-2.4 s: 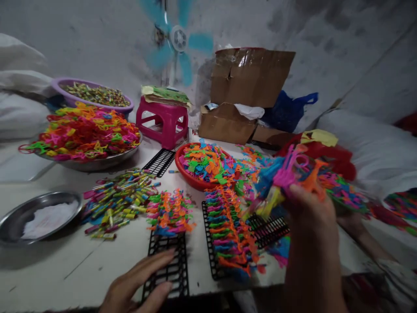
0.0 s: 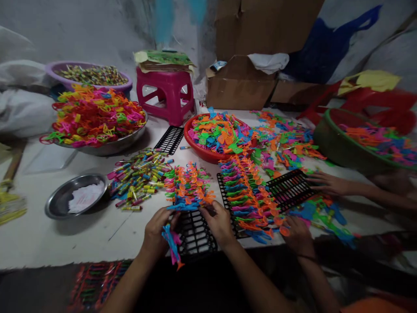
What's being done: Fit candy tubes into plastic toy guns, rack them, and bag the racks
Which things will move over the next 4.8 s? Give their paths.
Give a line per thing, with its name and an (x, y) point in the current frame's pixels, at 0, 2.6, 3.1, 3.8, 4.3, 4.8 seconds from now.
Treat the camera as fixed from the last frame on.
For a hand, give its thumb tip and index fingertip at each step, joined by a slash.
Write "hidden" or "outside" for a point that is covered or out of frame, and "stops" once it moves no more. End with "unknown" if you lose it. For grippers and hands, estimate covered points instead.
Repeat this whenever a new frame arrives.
pink toy gun with blue plane: (173, 243) (155, 272) (165, 282) (151, 252) (145, 272) hidden
blue toy gun: (185, 207) (174, 224) stops
pink toy gun with green plane: hidden hidden (194, 243) (191, 243) (199, 269) (227, 230)
left hand: (178, 216)/(181, 211) (185, 274)/(201, 256) (186, 258)/(184, 238) (176, 252)/(174, 252) (177, 275)/(173, 277) unknown

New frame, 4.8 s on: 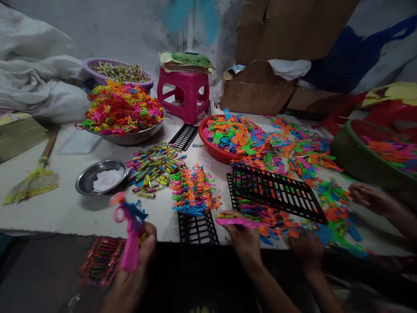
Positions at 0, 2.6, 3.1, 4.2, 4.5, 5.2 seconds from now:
pink toy gun with green plane: (237, 223) (201, 201) hidden hidden hidden hidden
orange toy gun with blue plane: hidden hidden (208, 205) (180, 221) (174, 222) (192, 224)
orange toy gun with green plane: hidden hidden (232, 278) (208, 261) (216, 264) (213, 281)
right hand: (222, 220)/(220, 213) (281, 176)/(290, 169) (222, 244)/(216, 222) (226, 224)/(212, 220) (209, 246)/(198, 246) (220, 260)/(217, 270)

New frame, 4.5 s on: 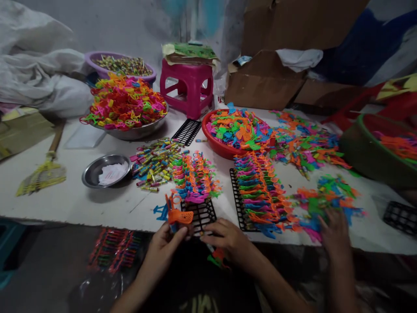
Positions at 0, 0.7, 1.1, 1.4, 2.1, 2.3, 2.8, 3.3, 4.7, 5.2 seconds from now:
orange toy gun with blue plane: (177, 215) (195, 218) (187, 208) (186, 218) (184, 210) (186, 214) (188, 207) (184, 217) (193, 196) (193, 196)
orange toy gun with green plane: (218, 256) (215, 272) (203, 256) (206, 264) (217, 201) (220, 202) (216, 205) (210, 209) (210, 193) (210, 193)
left hand: (188, 228)/(187, 222) (209, 235)/(213, 229) (201, 225)/(199, 225) (195, 235)/(202, 240) (187, 217)/(187, 212) (185, 214)/(186, 210) (188, 210)/(186, 209) (184, 216)/(183, 211) (174, 218)/(174, 211) unknown
right hand: (211, 239)/(201, 239) (223, 252)/(219, 262) (217, 241)/(203, 227) (216, 246)/(208, 243) (209, 203)/(210, 202) (210, 204)/(211, 202) (207, 205)/(208, 204) (212, 206)/(209, 206) (269, 164)/(270, 161) (271, 148)/(274, 145)

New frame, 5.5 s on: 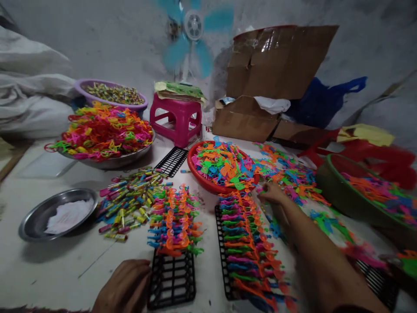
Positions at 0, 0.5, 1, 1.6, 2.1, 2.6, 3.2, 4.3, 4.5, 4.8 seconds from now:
black plastic rack: (173, 270) (173, 270) (173, 270) (173, 270) (173, 270) (173, 270) (168, 269) (148, 282) stops
pink toy gun with blue plane: hidden (170, 299) (163, 293) (213, 265) (201, 265) (197, 255) (190, 248) hidden hidden hidden
green toy gun with pink plane: hidden outside (138, 300) outside (135, 303) (152, 312) (152, 304) (172, 273) (171, 275) (173, 277)
yellow candy tube: hidden hidden hidden hidden hidden hidden hidden (141, 282) (148, 293) (153, 301)
left hand: (149, 280)/(153, 269) (149, 293)/(186, 279) (149, 311)/(162, 277) outside/(133, 303) (140, 301)/(139, 300) outside/(156, 308) (145, 312)/(156, 308) (131, 285)/(143, 264) (143, 301)/(159, 282) outside/(164, 292)

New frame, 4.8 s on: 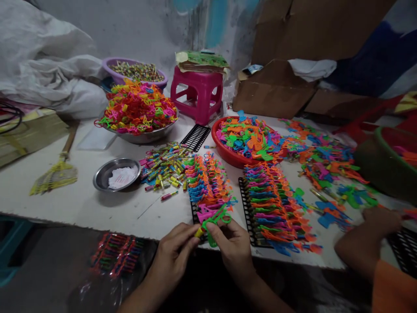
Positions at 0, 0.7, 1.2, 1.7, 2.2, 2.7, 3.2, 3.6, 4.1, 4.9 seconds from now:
black plastic rack: (198, 216) (210, 219) stops
green toy gun with pink plane: (214, 218) (205, 208) (208, 209) (208, 205) stops
candy tube: hidden (170, 195) (170, 195) (170, 195) (170, 195) (168, 196) (156, 189) hidden hidden hidden
blue toy gun with pink plane: hidden hidden hidden hidden hidden hidden (265, 117) (193, 182) (151, 196) (152, 195)
orange and green toy guns: hidden hidden hidden hidden hidden hidden (271, 135) (208, 213) (163, 212) (164, 207)
left hand: (198, 240)/(207, 228) (198, 215)/(199, 211) (198, 216)/(199, 214) (201, 214)/(198, 211) (198, 214)/(197, 214) (169, 196)/(168, 192) (162, 192)/(161, 187) (155, 204)/(164, 213) (144, 206)/(143, 200) (144, 204)/(151, 206)
right hand: (207, 224)/(208, 227) (221, 222)/(217, 214) (222, 220)/(217, 215) (220, 220)/(215, 216) (219, 232)/(216, 220) (254, 157)/(253, 153) (275, 115)/(279, 119) (222, 190)/(221, 189) (165, 198)/(164, 193) (145, 202)/(144, 198)

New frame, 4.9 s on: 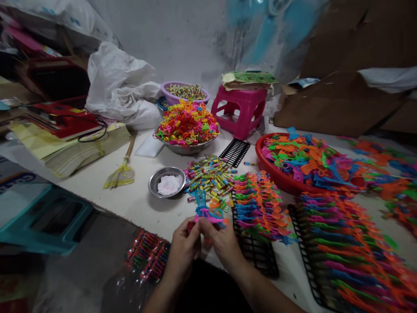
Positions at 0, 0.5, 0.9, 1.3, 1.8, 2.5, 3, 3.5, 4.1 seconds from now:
blue toy gun with pink plane: (205, 210) (211, 214) (210, 216) (209, 219) (213, 227) (263, 286) (240, 239) (275, 279) (286, 248)
orange and green toy guns: (214, 224) (208, 229) (220, 216) stops
left hand: (198, 218)/(200, 220) (199, 222)/(202, 216) (208, 235)/(208, 228) (207, 239)/(209, 227) (206, 242)/(209, 237) outside/(263, 306) (243, 248)/(241, 244) (275, 281)/(275, 283) (233, 241)/(231, 237)
right hand: (201, 217)/(197, 212) (213, 219)/(208, 224) (215, 217)/(213, 224) (213, 219)/(213, 228) (212, 233)/(212, 243) (270, 294)/(263, 289) (288, 259)/(281, 260) (280, 283)/(275, 275) (277, 253)/(276, 249)

